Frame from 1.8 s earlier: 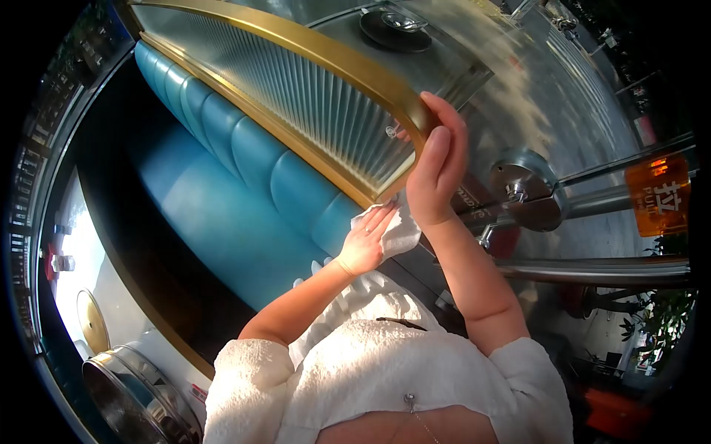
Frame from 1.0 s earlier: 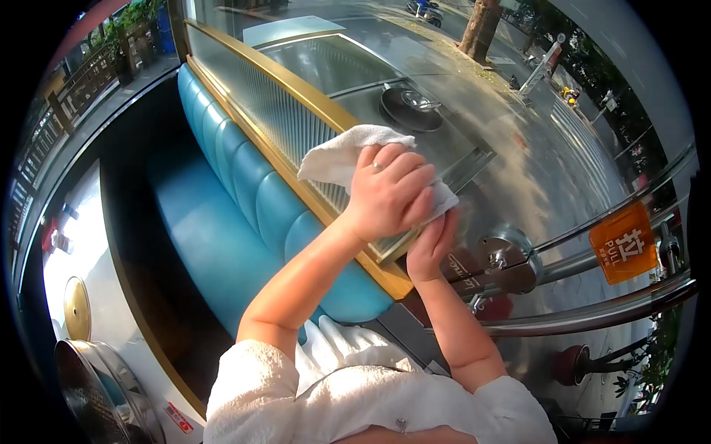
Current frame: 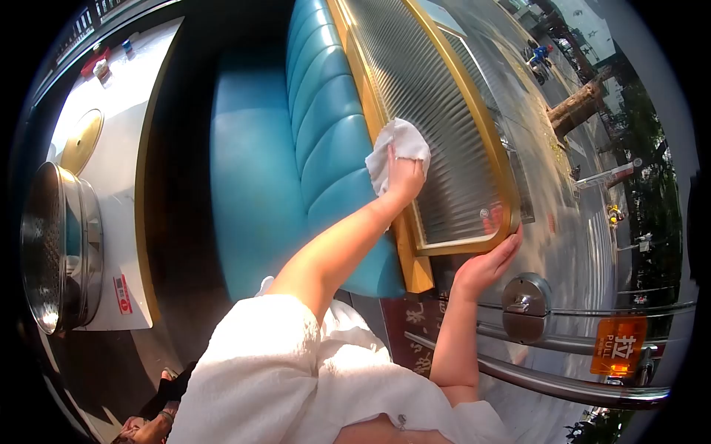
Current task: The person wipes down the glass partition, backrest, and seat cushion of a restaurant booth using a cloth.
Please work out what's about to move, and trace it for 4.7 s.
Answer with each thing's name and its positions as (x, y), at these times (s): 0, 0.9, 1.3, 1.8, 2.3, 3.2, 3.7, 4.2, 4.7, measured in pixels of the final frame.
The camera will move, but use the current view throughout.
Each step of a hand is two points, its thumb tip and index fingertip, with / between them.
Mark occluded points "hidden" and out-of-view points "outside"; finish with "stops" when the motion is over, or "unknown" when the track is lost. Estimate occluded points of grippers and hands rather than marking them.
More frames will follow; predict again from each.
white cleaning cloth: (398, 150) (337, 158) (368, 251) (374, 255) (364, 171) (341, 139) (376, 266) (401, 269) (410, 215)
left hand: (421, 163)/(420, 151) (363, 171)/(344, 155) (378, 241)/(357, 218) (391, 285)/(399, 254) (367, 168)/(367, 145) (249, 265)/(250, 259) (286, 249)/(288, 246) (301, 269)/(301, 267) (403, 263)/(412, 215)
right hand: (517, 237)/(512, 212) (508, 246)/(493, 220) (506, 249)/(491, 220) (507, 249)/(491, 221) (459, 271)/(489, 255) (330, 128)/(348, 105) (385, 281)/(392, 263) (417, 282)/(430, 272) (418, 221)/(432, 204)

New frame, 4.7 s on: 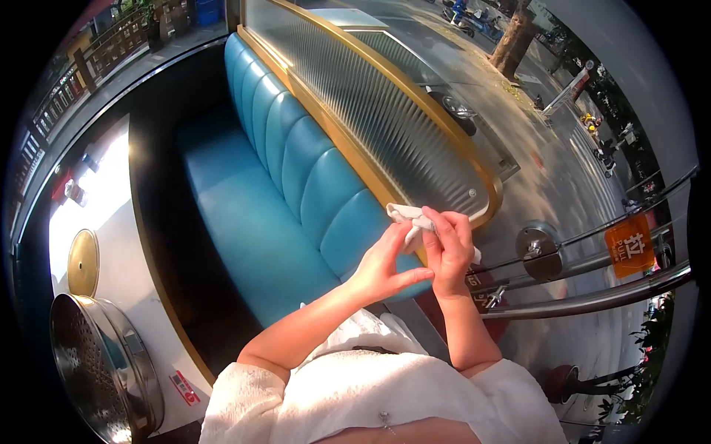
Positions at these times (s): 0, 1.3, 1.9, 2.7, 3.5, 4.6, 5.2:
white cleaning cloth: (416, 224) (434, 207) (464, 193) (445, 137) (354, 74) (402, 239) (325, 122)
left hand: (426, 262)/(417, 224) (459, 107)/(458, 137) (458, 110)/(449, 128) (447, 115)/(444, 112) (353, 75)/(332, 67) (396, 240)/(394, 246) (344, 116)/(341, 117)
right hand: (424, 226)/(429, 210) (475, 193)/(474, 177) (509, 151)/(504, 145) (509, 158)/(511, 144) (483, 157)/(484, 147) (487, 159)/(485, 154) (494, 161)/(489, 162)

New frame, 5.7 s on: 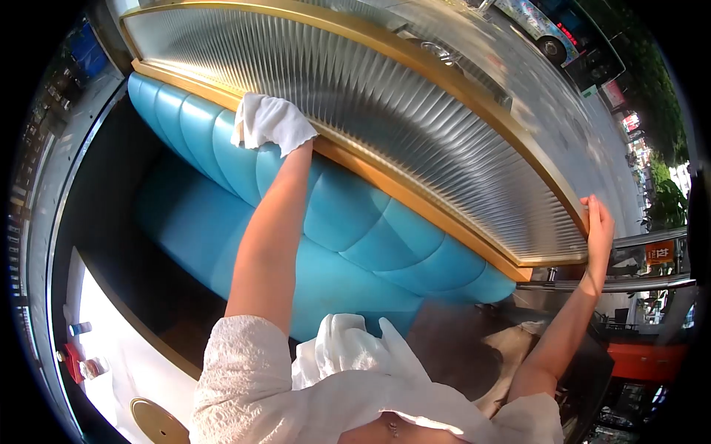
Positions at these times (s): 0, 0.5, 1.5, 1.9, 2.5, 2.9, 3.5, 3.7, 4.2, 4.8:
white cleaning cloth: (272, 123) (277, 211) (355, 198) (239, 129) (159, 91) (142, 86) (145, 86) (158, 84) (226, 109) (347, 179)
left hand: (253, 129)/(254, 130) (262, 210)/(265, 216) (371, 212)/(365, 190) (261, 129)/(253, 118) (173, 90)/(164, 80) (151, 88)/(146, 78) (151, 75)/(148, 78) (166, 72)/(171, 73) (247, 94)/(246, 92) (384, 195)/(380, 176)
right hand: (593, 197)/(583, 206) (589, 198)/(581, 203) (594, 197)/(588, 197) (597, 203)/(592, 201) (456, 37)/(456, 52) (465, 49)/(465, 63) (465, 52)/(463, 64) (468, 54)/(467, 67) (430, 27)/(438, 47) (420, 22)/(421, 46)

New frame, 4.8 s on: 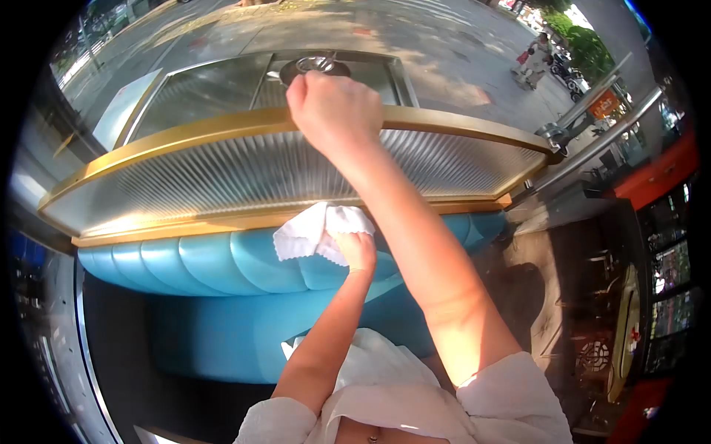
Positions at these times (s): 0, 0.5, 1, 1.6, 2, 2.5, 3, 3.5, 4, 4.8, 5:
white cleaning cloth: (319, 231) (234, 228) (163, 234) (84, 247) (79, 242) (70, 246) (46, 226) (50, 225) (75, 234) (47, 202) (71, 189)
left hand: (356, 223)/(342, 210) (236, 207)/(229, 218) (164, 218)/(159, 232) (83, 233)/(81, 236) (83, 237)/(84, 235) (63, 226)/(65, 223) (40, 208)/(38, 204) (49, 208)/(56, 198) (71, 218)/(78, 213) (63, 190)/(62, 186) (92, 185)/(87, 180)
right hand: (301, 80)/(314, 98) (303, 82)/(316, 101) (318, 81)/(328, 89) (167, 102)/(185, 107) (181, 98)/(200, 104) (164, 104)/(182, 110) (164, 106)/(180, 110) (158, 107)/(176, 111) (153, 107)/(170, 111) (149, 108)/(169, 110) (132, 115)/(143, 106)

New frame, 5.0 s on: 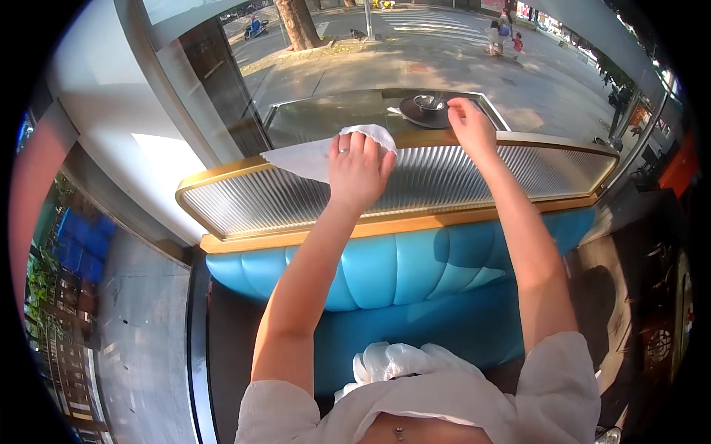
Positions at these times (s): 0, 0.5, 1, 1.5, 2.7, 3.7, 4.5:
white cleaning cloth: (324, 155) (359, 156) (539, 144) (588, 153) (415, 173) (394, 214) (273, 191)
left hand: (384, 154)/(367, 150) (261, 205)/(264, 195) (307, 194)/(311, 186) (338, 151)/(322, 133) (224, 150)/(229, 147) (224, 158)/(228, 159) (178, 205)/(187, 198)
right hand: (445, 110)/(447, 107) (304, 167)/(305, 143) (500, 142)/(509, 129) (568, 136)/(577, 132) (385, 160)/(390, 166) (426, 192)/(425, 193) (248, 182)/(256, 173)

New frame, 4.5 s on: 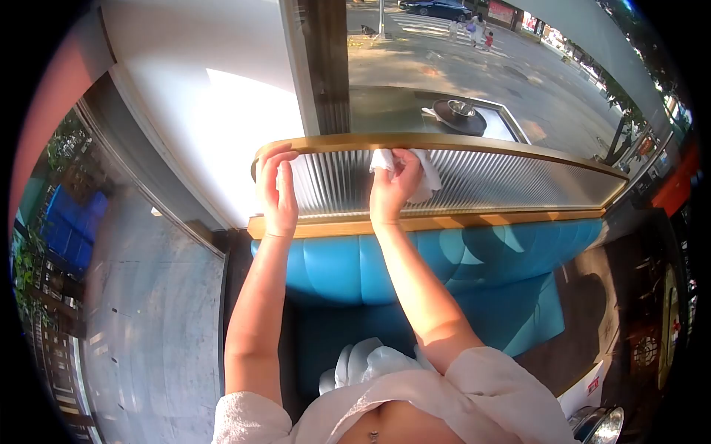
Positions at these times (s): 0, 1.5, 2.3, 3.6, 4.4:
white cleaning cloth: (411, 172) (390, 157) (431, 211) (531, 187) (576, 210)
left hand: (289, 168)/(297, 161) (290, 190)/(295, 187) (371, 162)/(373, 161) (494, 138)/(480, 130) (490, 133)/(478, 131)
right hand: (378, 157)/(392, 149) (375, 175)/(379, 163) (421, 213)/(427, 202) (547, 188)/(543, 182) (580, 208)/(580, 208)

